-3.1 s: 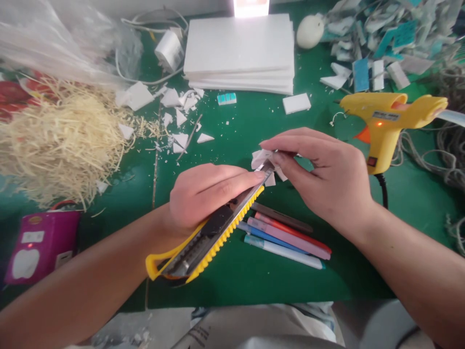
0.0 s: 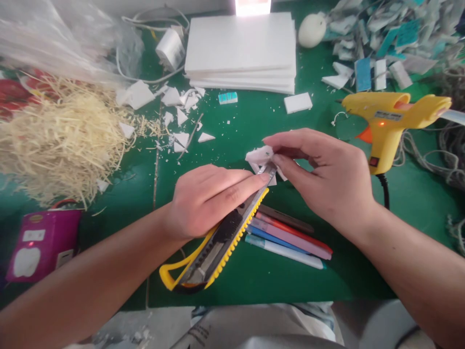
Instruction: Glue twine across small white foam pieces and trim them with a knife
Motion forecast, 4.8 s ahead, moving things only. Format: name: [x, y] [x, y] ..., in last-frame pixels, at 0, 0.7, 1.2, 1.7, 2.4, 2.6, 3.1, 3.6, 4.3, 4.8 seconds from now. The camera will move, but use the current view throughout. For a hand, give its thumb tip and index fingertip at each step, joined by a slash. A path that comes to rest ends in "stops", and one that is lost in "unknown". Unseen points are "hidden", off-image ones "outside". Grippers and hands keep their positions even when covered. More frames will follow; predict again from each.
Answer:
yellow utility knife: [221, 239] [222, 240] [214, 246] [219, 243] [215, 247] stops
white triangular foam piece with a hole: [260, 155] [262, 154] [259, 156] [257, 158] [255, 163] [257, 160] stops
right hand: [277, 156]/[256, 149] [271, 159]/[257, 148] [270, 163]/[253, 153] [273, 165]/[253, 157] [268, 167]/[252, 159] [271, 165]/[252, 157] stops

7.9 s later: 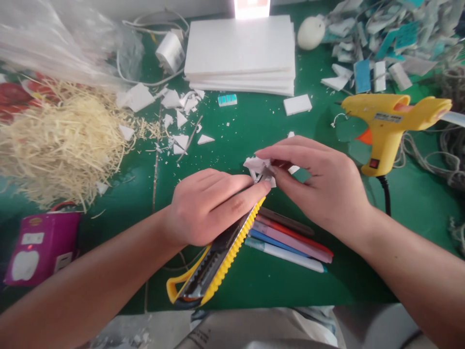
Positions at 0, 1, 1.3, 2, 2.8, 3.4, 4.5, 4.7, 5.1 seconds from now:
left hand: [250, 201]/[267, 187] [252, 202]/[269, 189] [249, 200]/[269, 188] [251, 203]/[275, 194] [248, 203]/[270, 197] [250, 205]/[267, 191] [250, 201]/[268, 185] [251, 201]/[266, 185] [252, 205]/[270, 194]

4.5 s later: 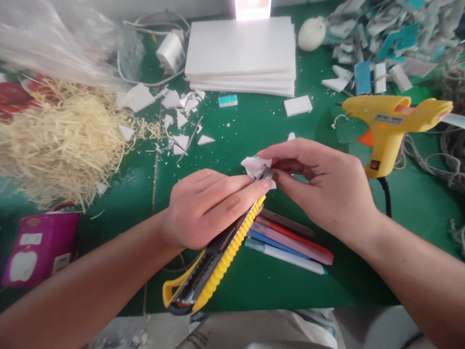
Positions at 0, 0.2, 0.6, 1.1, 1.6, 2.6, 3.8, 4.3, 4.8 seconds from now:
yellow utility knife: [217, 252] [223, 249] [223, 249] [221, 250] [220, 251] [187, 236] [193, 238] [189, 234] [192, 233]
white triangular foam piece with a hole: [256, 166] [257, 164] [258, 164] [258, 164] [257, 164] [269, 169] [263, 163] stops
left hand: [250, 202]/[268, 186] [251, 202]/[267, 186] [253, 206]/[270, 195] [250, 203]/[266, 188] [250, 205]/[270, 194] [232, 188]/[256, 168] [242, 196]/[270, 188] [251, 198]/[261, 187] [249, 196]/[262, 184]
right hand: [276, 169]/[252, 161] [275, 169]/[252, 160] [277, 168]/[252, 160] [274, 168]/[252, 160] [275, 168]/[253, 161] [280, 169]/[266, 170] [265, 174]/[254, 153] [264, 177]/[253, 154] [264, 177]/[252, 156]

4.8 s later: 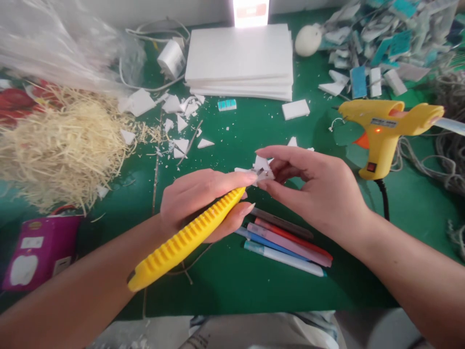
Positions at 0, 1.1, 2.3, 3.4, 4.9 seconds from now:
right hand: [263, 180]/[251, 159] [263, 180]/[249, 160] [268, 172]/[250, 156] [268, 172]/[249, 156] [271, 169]/[253, 154]

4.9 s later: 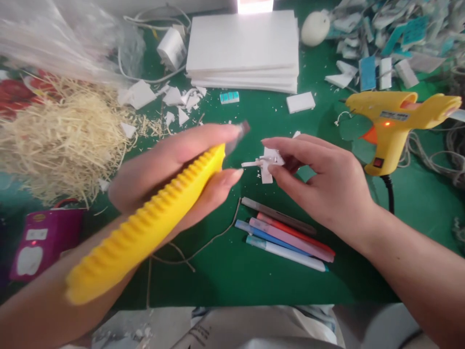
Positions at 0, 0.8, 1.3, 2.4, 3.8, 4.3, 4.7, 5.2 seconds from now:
yellow utility knife: hidden [189, 190] [189, 189] [189, 189] [189, 189] [192, 171] [194, 161] [208, 179]
short piece of twine: [198, 252] [198, 252] [198, 252] [198, 252] [223, 221] [214, 203] [214, 229] [262, 201]
right hand: [274, 164]/[256, 148] [282, 144]/[262, 136] [313, 124]/[307, 119] [275, 159]/[263, 140] [258, 209]/[243, 206] [257, 241]/[260, 250] [272, 251]/[284, 264] unknown

